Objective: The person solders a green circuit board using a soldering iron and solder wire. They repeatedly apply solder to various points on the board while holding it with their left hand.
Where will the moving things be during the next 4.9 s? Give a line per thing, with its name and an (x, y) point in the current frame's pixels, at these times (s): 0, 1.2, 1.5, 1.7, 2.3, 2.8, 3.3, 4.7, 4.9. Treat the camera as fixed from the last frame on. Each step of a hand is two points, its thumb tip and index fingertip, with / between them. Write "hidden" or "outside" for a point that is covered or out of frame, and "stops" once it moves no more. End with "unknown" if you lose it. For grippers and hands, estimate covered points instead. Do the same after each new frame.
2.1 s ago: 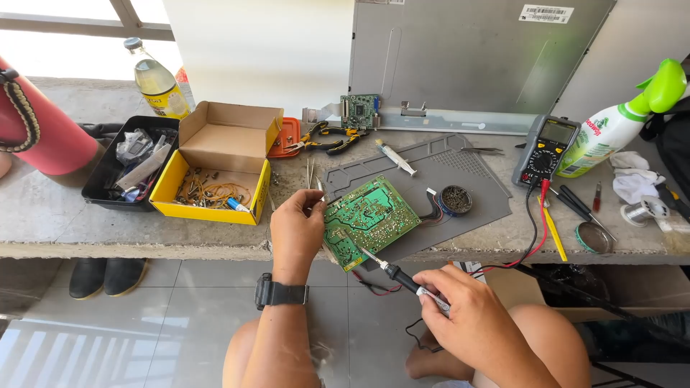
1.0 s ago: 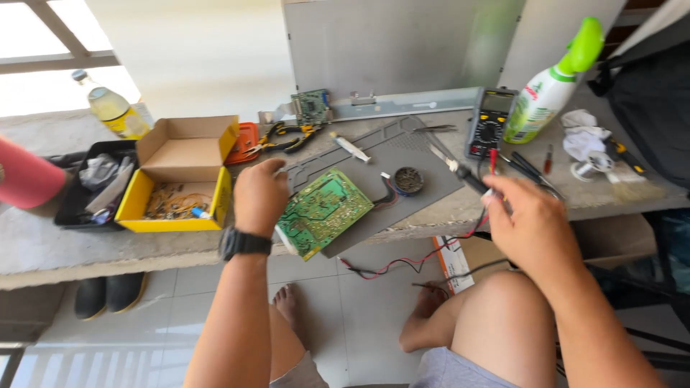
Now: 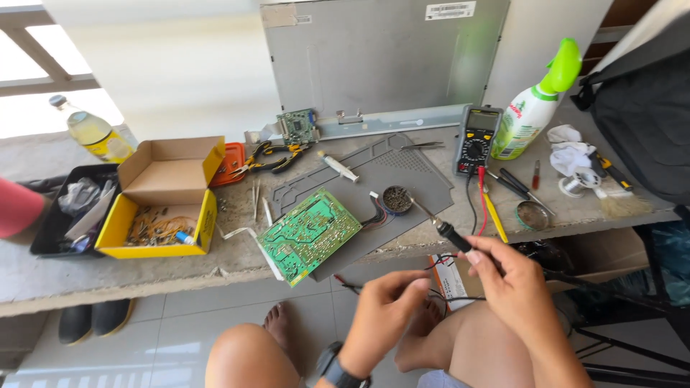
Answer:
soldering iron: (461, 244) (412, 210) (346, 192) (338, 191) (323, 193) (307, 206) (308, 198) (316, 199) (315, 200)
silver tweezers: (257, 198) (257, 198) (257, 198) (257, 198) (257, 194) (241, 196) (242, 189) (249, 186) (250, 184)
left hand: (425, 283)/(431, 278) (381, 254)/(379, 231) (239, 219)/(245, 208) (255, 209)/(253, 216) (249, 204)/(249, 214) (233, 205)/(237, 209) (234, 198)/(238, 203) (240, 197)/(245, 202) (241, 196)/(246, 202)
right hand: (475, 255)/(466, 238) (426, 214)/(415, 195) (345, 191)/(338, 188) (335, 191)/(329, 186) (321, 196)/(319, 185) (298, 205)/(297, 199) (299, 199)/(297, 192) stops

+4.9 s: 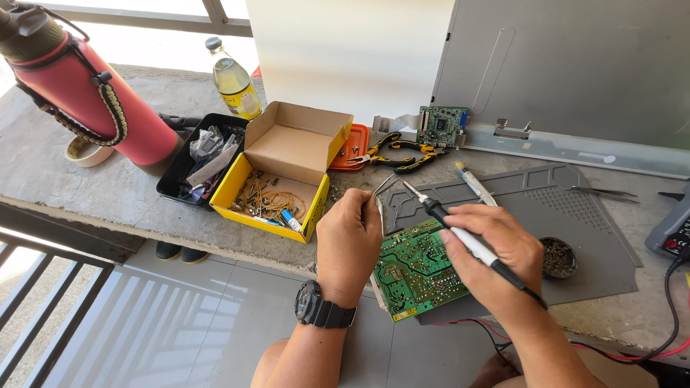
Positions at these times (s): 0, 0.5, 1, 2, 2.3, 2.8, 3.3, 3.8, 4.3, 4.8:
soldering iron: (461, 234) (502, 215) (502, 209) (550, 215) (617, 234) (663, 270) (656, 266) (602, 250) (588, 248) (598, 264)
silver tweezers: (382, 186) (387, 183) (398, 186) (362, 175) (365, 185) (382, 183) stops
left hand: (367, 198)/(370, 205) (374, 200)/(372, 208) (386, 204)/(382, 213) (354, 193)/(353, 203) (356, 202)/(350, 209) (364, 195)/(363, 191) (355, 191)/(356, 184) (386, 192)/(387, 198) (394, 194)/(400, 202) (435, 208)/(439, 215)
right hand: (444, 229)/(446, 220) (498, 206)/(499, 204) (507, 197)/(505, 204) (540, 209)/(546, 201) (615, 228)/(619, 221) (650, 252)/(645, 264) (645, 248)/(645, 253) (604, 243)/(590, 237) (583, 237)/(569, 232) (574, 261)/(562, 245)

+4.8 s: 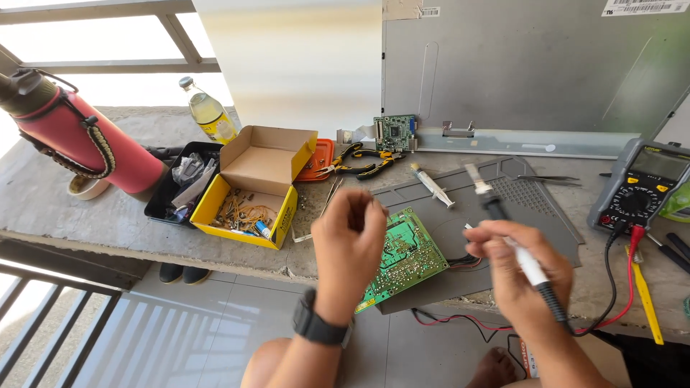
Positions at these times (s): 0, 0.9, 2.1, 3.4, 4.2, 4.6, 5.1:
soldering iron: (515, 242) (498, 264) (614, 261) (592, 264) (605, 271) stops
short piece of solder wire: hidden (447, 264) (372, 189) (312, 189) (451, 216) (474, 218) (475, 218)
left hand: (373, 206)/(377, 212) (445, 269)/(445, 248) (381, 194)/(379, 197) (341, 195)/(343, 204) (460, 233)/(459, 236) (479, 236)/(477, 237) (480, 235)/(477, 237)
right hand: (495, 242)/(487, 229) (463, 271)/(472, 261) (604, 257)/(608, 254) (592, 260)/(589, 262) (597, 261)/(595, 262) (597, 261)/(592, 262) (594, 258)/(590, 262)

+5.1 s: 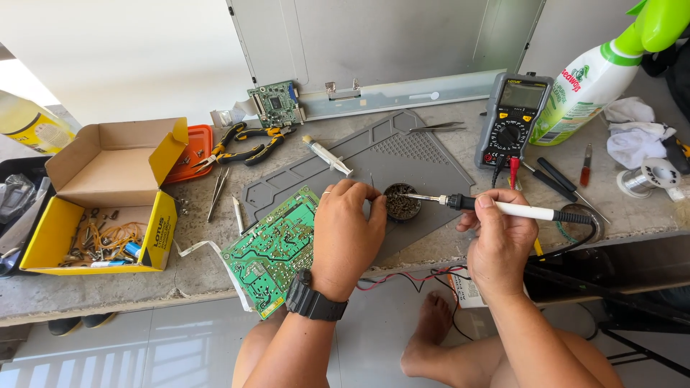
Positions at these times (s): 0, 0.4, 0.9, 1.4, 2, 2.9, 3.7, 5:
soldering iron: (494, 206) (492, 206) (491, 206) (479, 205) (477, 203) (391, 227) (392, 226) (362, 244)
short piece of solder wire: (372, 182) (372, 181) (367, 185) (368, 185) (248, 175) (224, 213) hidden (230, 254)
left hand: (379, 198)/(378, 201) (378, 197)/(378, 199) (369, 199)/(368, 198) (370, 198)/(370, 198) (280, 184)/(279, 189) (229, 223)/(232, 227) (206, 221)/(211, 227) (229, 263)/(231, 262)
right hand: (484, 196)/(481, 200) (483, 198)/(481, 200) (482, 197)/(480, 200) (466, 197)/(465, 201) (469, 195)/(469, 198) (378, 227)/(382, 218) (379, 224)/(387, 219) (353, 247)/(357, 237)

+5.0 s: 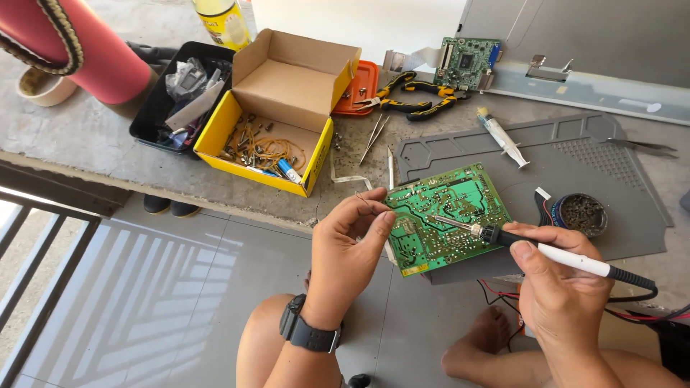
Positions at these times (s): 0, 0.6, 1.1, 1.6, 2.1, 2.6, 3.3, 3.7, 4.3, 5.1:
short piece of solder wire: (392, 208) (400, 202) (402, 212) (407, 215) stops

